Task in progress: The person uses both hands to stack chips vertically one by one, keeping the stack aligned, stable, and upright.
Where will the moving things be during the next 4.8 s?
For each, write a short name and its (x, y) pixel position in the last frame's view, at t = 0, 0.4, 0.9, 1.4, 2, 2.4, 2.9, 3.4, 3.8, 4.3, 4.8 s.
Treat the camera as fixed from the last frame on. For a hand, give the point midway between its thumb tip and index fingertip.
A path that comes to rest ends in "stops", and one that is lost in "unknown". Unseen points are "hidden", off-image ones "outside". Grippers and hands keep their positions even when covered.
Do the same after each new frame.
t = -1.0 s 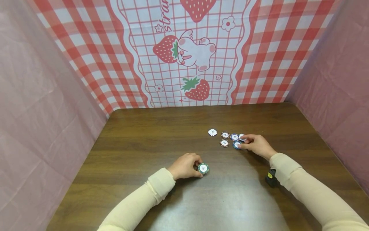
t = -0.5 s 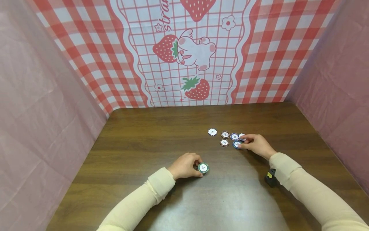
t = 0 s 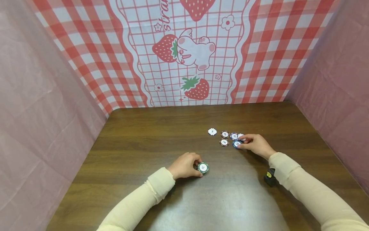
blue-rimmed poker chip: (237, 144) (237, 144) (237, 144) (237, 145) (237, 145) (233, 144) (224, 148) (214, 155) (210, 160) (205, 165) (204, 166)
right hand: (241, 143) (240, 143) (240, 144) (240, 145) (240, 145) (236, 144) (227, 149) (218, 156) (213, 161) (209, 166) (207, 167)

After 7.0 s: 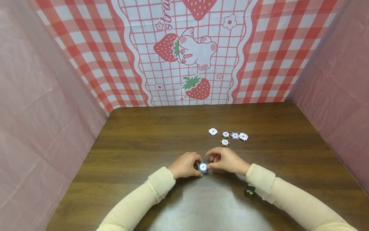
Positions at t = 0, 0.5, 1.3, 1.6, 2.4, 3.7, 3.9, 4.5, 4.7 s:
right hand: (210, 161) (219, 147) (241, 133) (247, 132) (248, 134) stops

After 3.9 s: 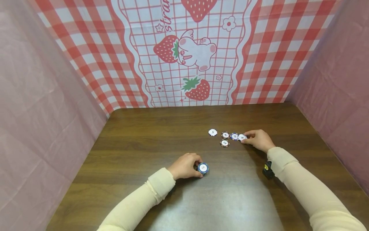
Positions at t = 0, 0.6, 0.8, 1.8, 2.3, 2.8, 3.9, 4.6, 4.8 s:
white poker chip: (242, 137) (242, 137) (243, 137) (235, 136) (224, 141) (214, 147) (204, 160) (202, 165) (203, 165)
right hand: (246, 138) (246, 138) (247, 138) (238, 137) (228, 142) (218, 149) (208, 161) (206, 166) (206, 166)

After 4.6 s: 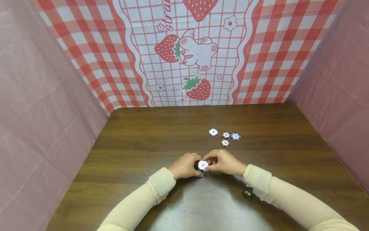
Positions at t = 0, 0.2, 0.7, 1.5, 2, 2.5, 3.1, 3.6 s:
right hand: (207, 165) (206, 166) (207, 167) (207, 167) (209, 161) (217, 146) (232, 133) (241, 131)

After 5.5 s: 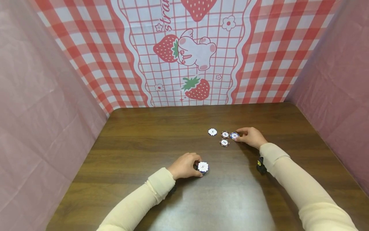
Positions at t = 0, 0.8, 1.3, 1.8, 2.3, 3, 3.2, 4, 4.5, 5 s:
purple-rimmed poker chip: (235, 136) (234, 136) (234, 136) (234, 136) (235, 136) (233, 136) (231, 136) (223, 140) (218, 147) (213, 154)
right hand: (239, 135) (238, 136) (237, 137) (237, 137) (238, 136) (236, 137) (234, 137) (226, 141) (221, 148) (216, 155)

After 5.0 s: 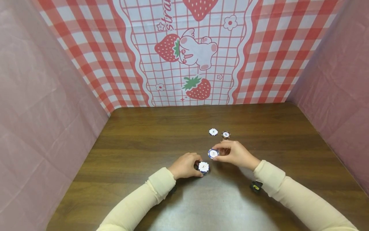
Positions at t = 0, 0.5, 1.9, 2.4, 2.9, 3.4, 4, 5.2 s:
purple-rimmed poker chip: (213, 153) (211, 159) (203, 166) stops
right hand: (217, 154) (214, 160) (206, 167) (205, 166) (206, 166) (209, 155) (220, 139) (227, 139)

